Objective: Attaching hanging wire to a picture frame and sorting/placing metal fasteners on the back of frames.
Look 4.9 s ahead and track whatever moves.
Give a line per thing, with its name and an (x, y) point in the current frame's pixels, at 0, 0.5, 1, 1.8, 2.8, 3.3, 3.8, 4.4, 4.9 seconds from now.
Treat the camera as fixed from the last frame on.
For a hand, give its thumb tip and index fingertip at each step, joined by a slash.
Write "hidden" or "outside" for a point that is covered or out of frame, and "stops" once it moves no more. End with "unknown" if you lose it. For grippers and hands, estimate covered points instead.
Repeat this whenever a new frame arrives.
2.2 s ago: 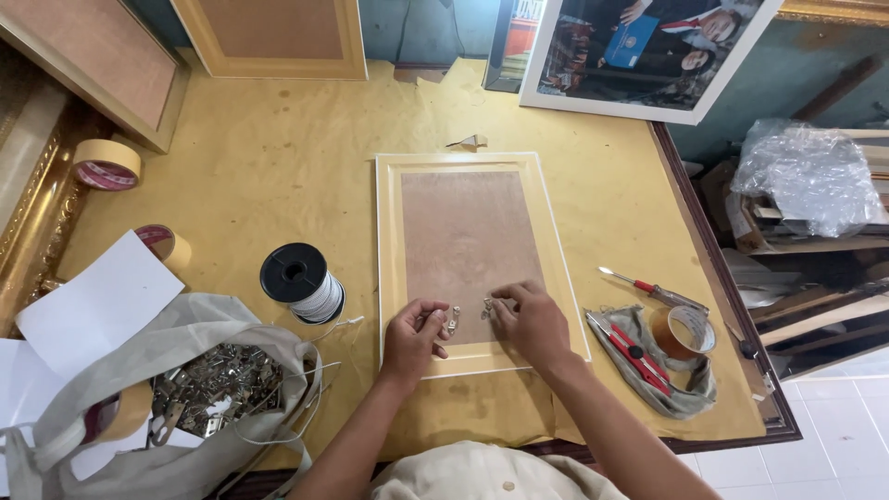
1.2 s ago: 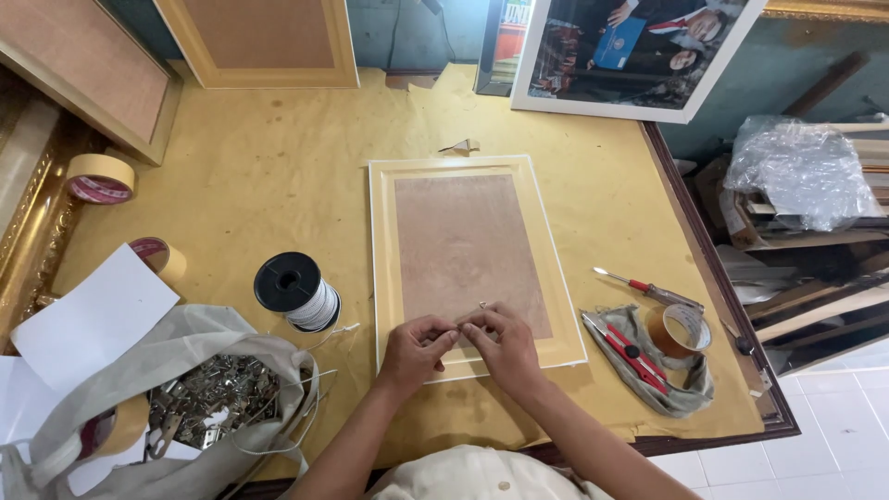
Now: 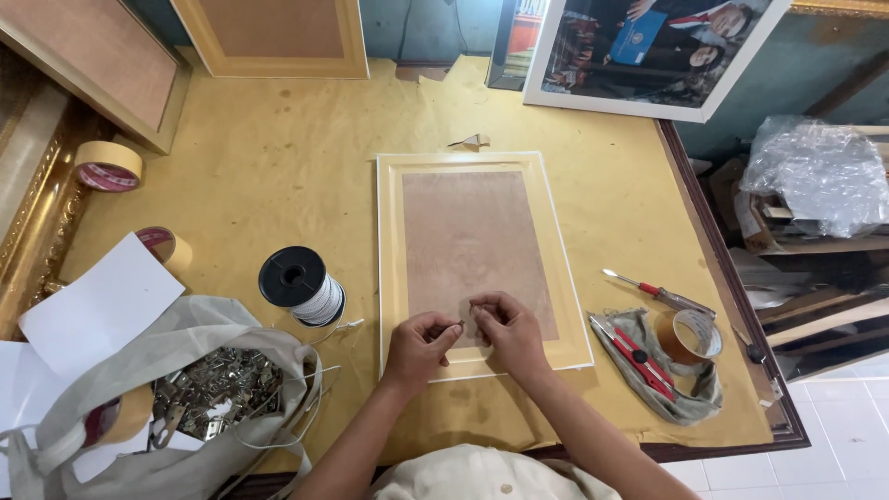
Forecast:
small metal hanger ring: (472, 306) (467, 324) (466, 325) (470, 326) (470, 326) (470, 326) hidden hidden hidden
right hand: (475, 315)/(473, 301) (472, 326)/(468, 314) (468, 336)/(468, 316) (471, 333)/(472, 317) (471, 331)/(481, 313) (471, 329)/(481, 317) (472, 324)/(488, 320) (471, 331)/(480, 321) (477, 327)/(490, 318)

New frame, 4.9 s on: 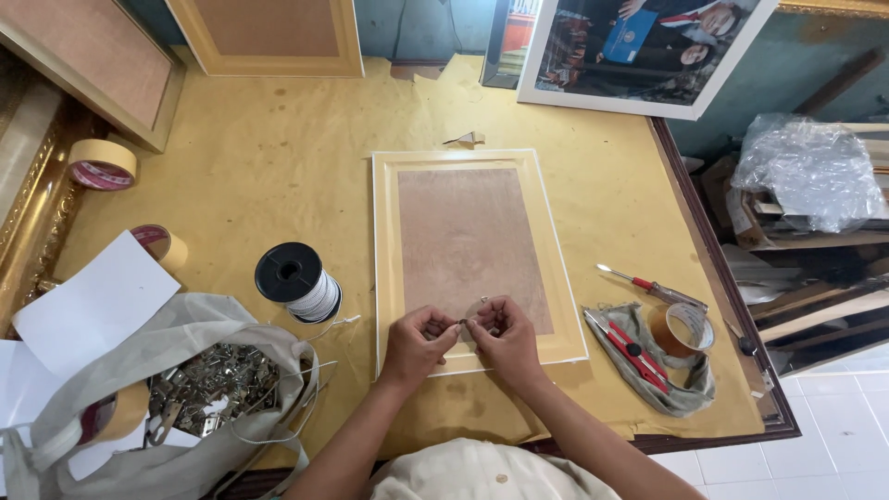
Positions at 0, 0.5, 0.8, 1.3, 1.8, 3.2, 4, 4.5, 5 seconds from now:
right hand: (472, 322)/(485, 313) (471, 325)/(483, 313) (473, 326)/(474, 307) (464, 326)/(461, 312) (466, 325)/(463, 312) (467, 319)/(458, 319) (465, 322)/(460, 322) (463, 325)/(463, 328) (463, 324)/(470, 330)

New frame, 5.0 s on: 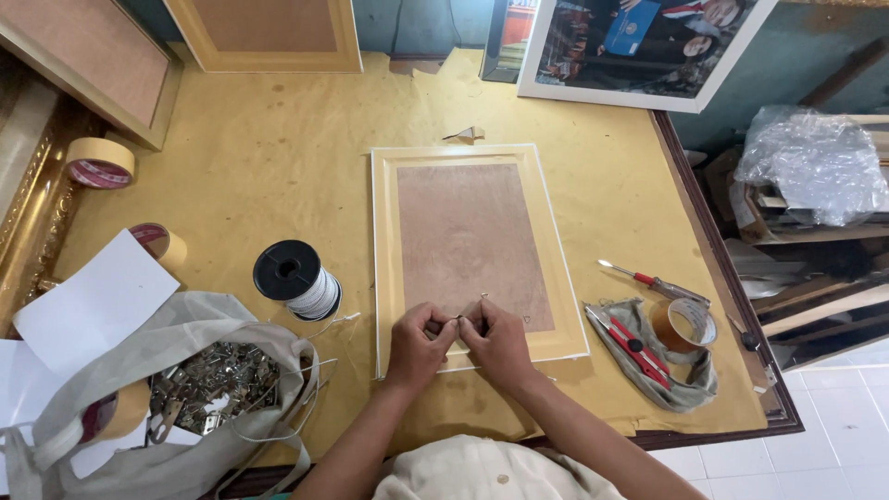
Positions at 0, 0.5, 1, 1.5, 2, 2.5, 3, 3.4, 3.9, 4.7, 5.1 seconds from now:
right hand: (462, 321)/(469, 327) (527, 279)/(520, 286) (499, 317)/(500, 303) (466, 323)/(461, 318) (464, 331)/(463, 320) (468, 329)/(464, 322) (470, 328)/(469, 321) (472, 332)/(469, 322) (477, 323)/(477, 323) (524, 284)/(521, 293) (524, 318)/(529, 308)

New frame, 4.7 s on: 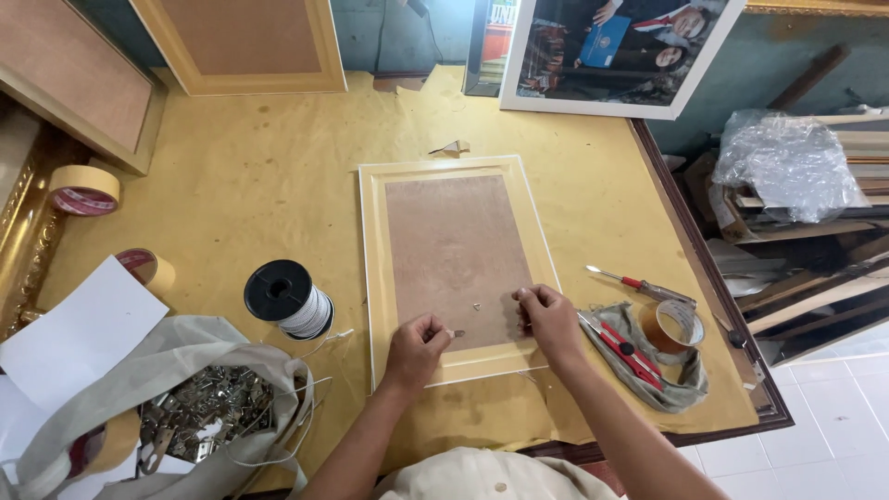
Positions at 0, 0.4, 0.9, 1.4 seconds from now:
right hand: (515, 292)/(513, 301) (517, 326)/(521, 316) (515, 322)/(516, 321) (470, 311)/(462, 307)

